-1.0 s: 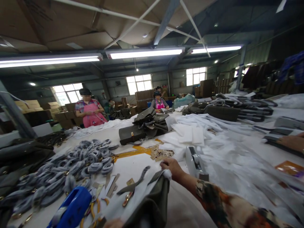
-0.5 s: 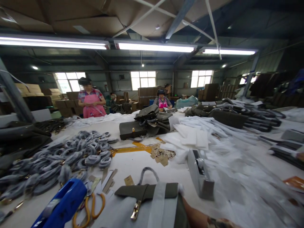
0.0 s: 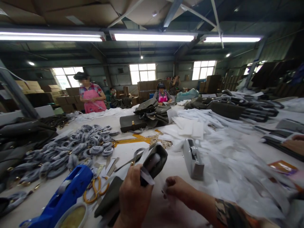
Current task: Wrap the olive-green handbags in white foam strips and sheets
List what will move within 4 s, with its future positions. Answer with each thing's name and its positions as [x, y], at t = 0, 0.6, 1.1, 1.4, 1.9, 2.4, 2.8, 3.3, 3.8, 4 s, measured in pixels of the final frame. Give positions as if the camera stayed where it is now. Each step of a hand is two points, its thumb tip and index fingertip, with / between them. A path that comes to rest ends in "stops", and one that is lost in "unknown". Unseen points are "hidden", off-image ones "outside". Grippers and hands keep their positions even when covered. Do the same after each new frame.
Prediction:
olive-green handbag with white foam sheet under its flap: [134, 182] [140, 177] [142, 179] [140, 177] [140, 176] [136, 178] [136, 177] [135, 176] [133, 176] [132, 174]
long white foam strip: [150, 179] [161, 172] [167, 187] [164, 181] [164, 181] [161, 183] [163, 181] [162, 187] [158, 186] [157, 185]
left hand: [144, 175]/[142, 166] [156, 173]/[155, 162] [160, 184]/[162, 175] [159, 183]/[162, 178] [158, 183]/[163, 176] [155, 178]/[159, 169] [158, 176]/[158, 176] [158, 185]/[160, 175] [151, 177]/[155, 169] [148, 176]/[152, 166]
right hand: [168, 195]/[166, 192] outside outside [171, 191]/[171, 192] [174, 210]/[171, 218] [171, 214]/[170, 208] [158, 170]/[157, 182] unknown

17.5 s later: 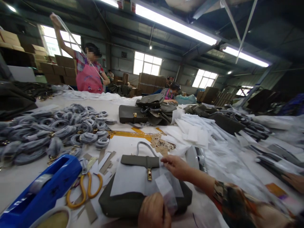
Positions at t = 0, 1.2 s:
olive-green handbag with white foam sheet under its flap: [143, 187] [152, 188]
long white foam strip: [166, 190] [179, 215]
left hand: [160, 207]/[164, 211] [171, 219]/[176, 207]
right hand: [165, 166]/[160, 164] outside

